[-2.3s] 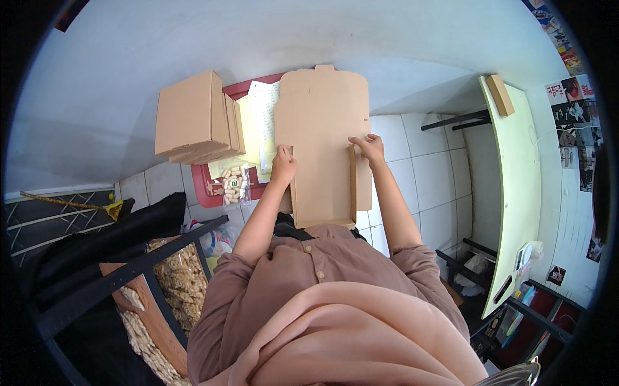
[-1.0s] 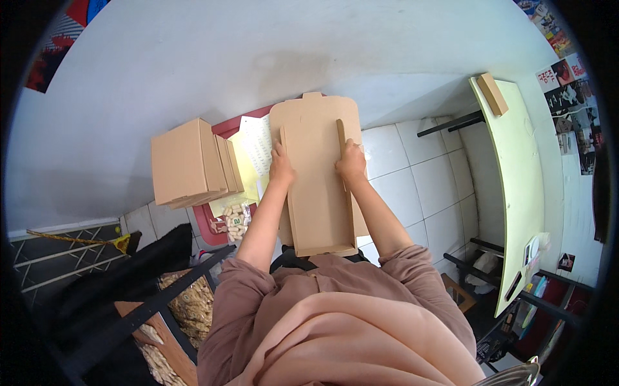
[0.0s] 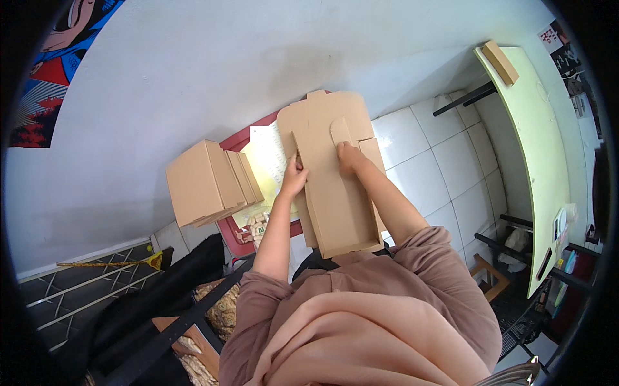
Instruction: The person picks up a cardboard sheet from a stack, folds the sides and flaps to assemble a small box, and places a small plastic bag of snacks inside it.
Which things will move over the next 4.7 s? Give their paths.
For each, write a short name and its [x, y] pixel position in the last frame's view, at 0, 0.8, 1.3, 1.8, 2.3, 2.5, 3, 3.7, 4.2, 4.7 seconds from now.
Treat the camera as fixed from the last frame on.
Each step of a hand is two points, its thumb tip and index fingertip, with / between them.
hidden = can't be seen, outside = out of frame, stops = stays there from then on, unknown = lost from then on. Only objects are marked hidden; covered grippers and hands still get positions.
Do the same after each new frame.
left hand: [309, 168]/[295, 150] [305, 157]/[292, 142] [309, 182]/[300, 169] [305, 186]/[300, 159] [309, 182]/[307, 154] [312, 174]/[302, 151] [298, 170]/[289, 156] [309, 170]/[295, 152] [324, 174]/[303, 146] [327, 173]/[304, 145]
right hand: [344, 167]/[342, 151] [346, 167]/[341, 155] [351, 166]/[349, 152] [361, 162]/[351, 154] [349, 167]/[350, 152] [347, 163]/[346, 148] [333, 161]/[297, 140] [333, 163]/[300, 144] [335, 162]/[331, 139] [336, 157]/[332, 137]

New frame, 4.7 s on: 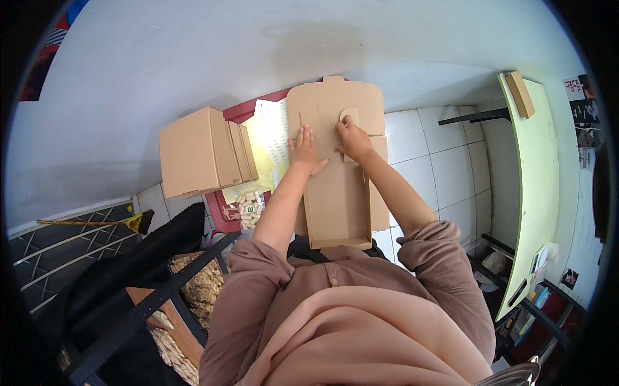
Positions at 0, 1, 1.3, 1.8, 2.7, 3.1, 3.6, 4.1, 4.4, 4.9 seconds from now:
brown cardboard box blank: [336, 164] [336, 168] [337, 169] [337, 166] [335, 168] [334, 166] [335, 164] [335, 170] [337, 173] [339, 188]
left hand: [328, 162]/[308, 129] [308, 160]/[300, 146] [309, 161]/[302, 146] [294, 169]/[297, 160] [306, 191]/[300, 190] [309, 176]/[287, 169] [307, 160]/[299, 148] [309, 166]/[302, 153] [307, 166]/[302, 157] [302, 177]/[307, 170]
right hand: [340, 147]/[340, 126] [362, 162]/[368, 148] [365, 161]/[372, 149] [367, 160]/[373, 140] [366, 193]/[370, 193] [361, 182]/[376, 174] [363, 156]/[370, 141] [363, 164]/[368, 154] [367, 163]/[369, 157] [374, 176]/[366, 168]

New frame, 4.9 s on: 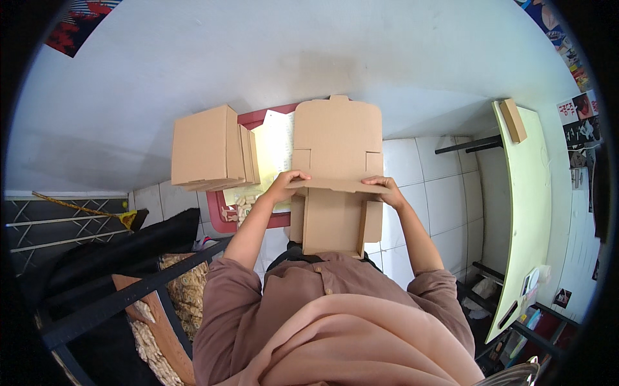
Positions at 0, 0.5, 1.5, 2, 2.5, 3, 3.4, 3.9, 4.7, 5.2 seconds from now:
brown cardboard box blank: [336, 201] [339, 200] [339, 216] [338, 213] [338, 211] [337, 203] [339, 185] stops
left hand: [302, 186]/[308, 180] [303, 180]/[302, 162] [343, 209]/[335, 185] [345, 190]/[335, 184] [344, 184]/[334, 183] [269, 167]/[270, 155] [307, 167]/[289, 153] [304, 165]/[283, 146] [307, 189]/[304, 179] [310, 189]/[312, 186]
right hand: [370, 192]/[363, 183] [377, 202]/[373, 187] [382, 187]/[378, 181] [354, 186]/[355, 189] [348, 184]/[349, 187] [395, 187]/[395, 169] [377, 171]/[384, 163] [375, 165]/[391, 154] [365, 190]/[373, 186] [362, 196]/[359, 192]

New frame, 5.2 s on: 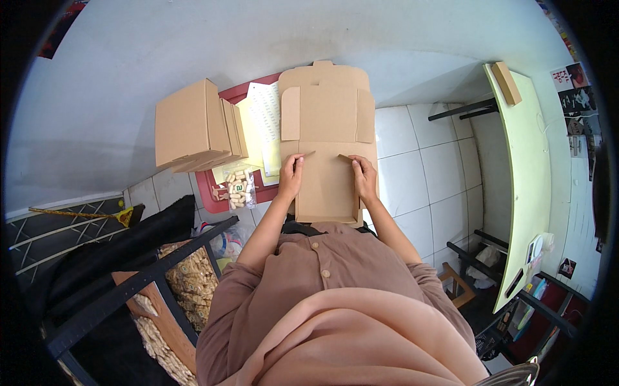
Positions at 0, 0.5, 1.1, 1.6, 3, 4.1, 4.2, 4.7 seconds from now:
left hand: [300, 158]/[302, 155] [302, 158]/[305, 160] [301, 156]/[301, 157] [295, 154]/[287, 156] [303, 192]/[303, 171] [313, 202]/[333, 171] stops
right hand: [355, 161]/[352, 157] [355, 158]/[349, 160] [355, 158]/[360, 145] [361, 153]/[367, 149] [324, 218]/[323, 209] [328, 215]/[326, 213] [329, 217]/[326, 214] [333, 216]/[327, 211]

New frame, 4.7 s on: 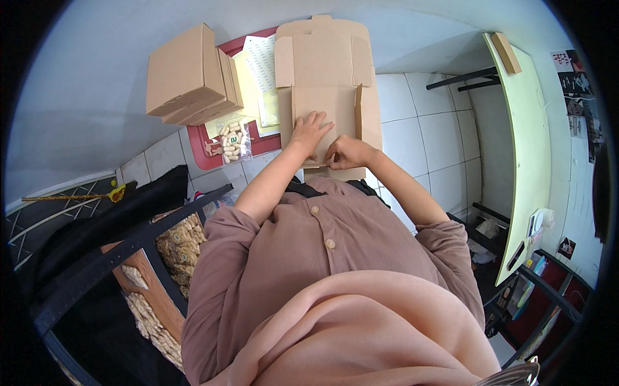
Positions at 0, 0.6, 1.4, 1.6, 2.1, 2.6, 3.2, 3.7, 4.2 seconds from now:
brown cardboard box blank: [324, 99] [326, 100] [325, 99] [325, 98] [325, 100] [306, 78] [342, 85] [336, 98] [335, 105]
left hand: [311, 157]/[333, 122] [313, 148]/[334, 123] [312, 153]/[334, 121] [313, 154]/[333, 121] [304, 161]/[290, 163] [297, 158]/[293, 144] [303, 146]/[298, 139] [302, 152]/[297, 148] [310, 125]/[290, 114]
right hand: [334, 166]/[328, 161] [332, 166]/[329, 163] [326, 171]/[326, 168] [326, 171]/[326, 168] [331, 169]/[323, 157] [326, 163]/[320, 157] [318, 171]/[312, 150] [307, 178]/[312, 164] [358, 116]/[370, 109]

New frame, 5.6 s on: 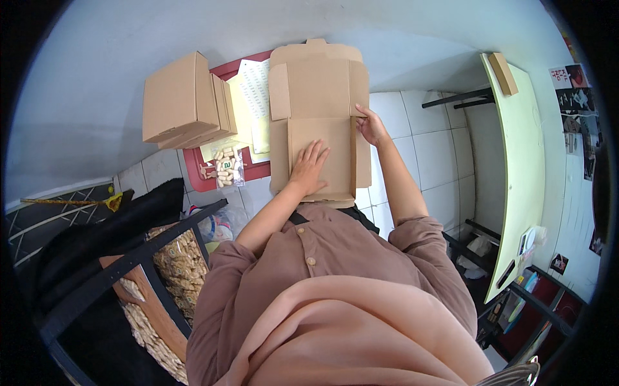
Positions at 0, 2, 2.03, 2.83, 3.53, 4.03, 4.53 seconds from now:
left hand: [326, 182]/[328, 148] [321, 177]/[323, 143] [320, 177]/[322, 143] [293, 146]/[284, 125] [284, 151]/[278, 144] [316, 185]/[315, 150] [320, 189]/[320, 152]
right hand: [358, 105]/[351, 106] [330, 83]/[329, 71] [330, 81]/[329, 68] [343, 127]/[344, 124] [343, 142]/[348, 131] [332, 122]/[338, 123] [334, 128]/[333, 118]

